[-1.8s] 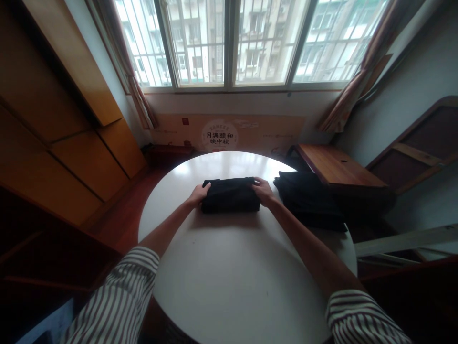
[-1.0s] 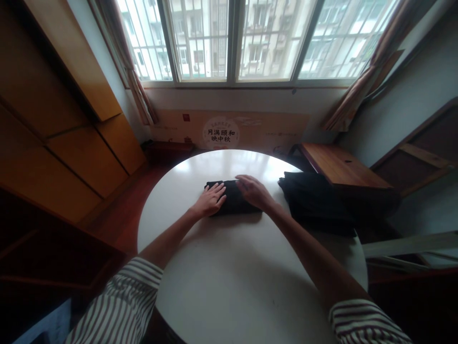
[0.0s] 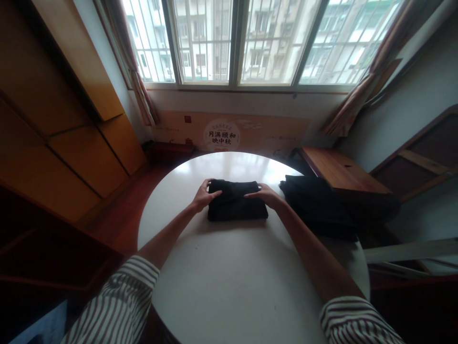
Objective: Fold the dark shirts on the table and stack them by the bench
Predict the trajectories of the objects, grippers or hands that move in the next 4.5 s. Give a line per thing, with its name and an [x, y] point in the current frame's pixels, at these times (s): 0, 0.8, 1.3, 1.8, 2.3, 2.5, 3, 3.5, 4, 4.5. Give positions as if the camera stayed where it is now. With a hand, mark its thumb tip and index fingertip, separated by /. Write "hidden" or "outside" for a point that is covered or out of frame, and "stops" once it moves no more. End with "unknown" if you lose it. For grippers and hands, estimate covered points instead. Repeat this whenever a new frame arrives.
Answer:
dark folded shirt: [236, 200] [238, 238] [234, 238] [239, 239] [243, 237] [283, 203] [318, 202] stops
left hand: [223, 191]/[217, 181] [206, 263]/[221, 255] [222, 217]/[225, 208] [221, 222]/[212, 212] [231, 207]/[228, 188] [275, 175]/[274, 162] [318, 177]/[323, 170] [334, 219]/[325, 199] [260, 229]/[266, 231] [225, 202]/[218, 211]
right hand: [244, 196]/[247, 187] [285, 261]/[264, 263] [234, 259]/[232, 230] [255, 223]/[251, 209] [278, 236]/[274, 228] [316, 215]/[316, 210] [347, 207]/[354, 219] [296, 184]/[295, 178] [282, 195]/[275, 199] [262, 213]/[256, 217]

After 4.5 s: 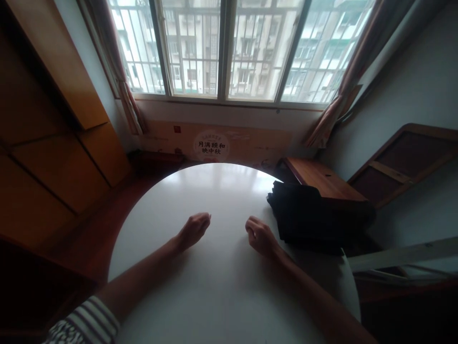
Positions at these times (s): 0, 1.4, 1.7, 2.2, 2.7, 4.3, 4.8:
right hand: [251, 228]/[245, 233] [231, 250]/[235, 218] unknown

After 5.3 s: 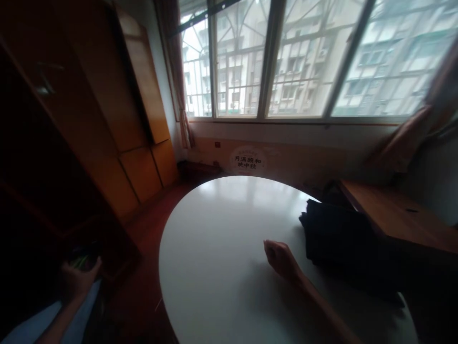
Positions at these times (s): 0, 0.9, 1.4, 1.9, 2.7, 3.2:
right hand: [268, 247]/[275, 257] [266, 245]/[275, 258] [268, 251]/[274, 257] [266, 251]/[273, 256] [271, 243]/[268, 247] [274, 239]/[270, 240]

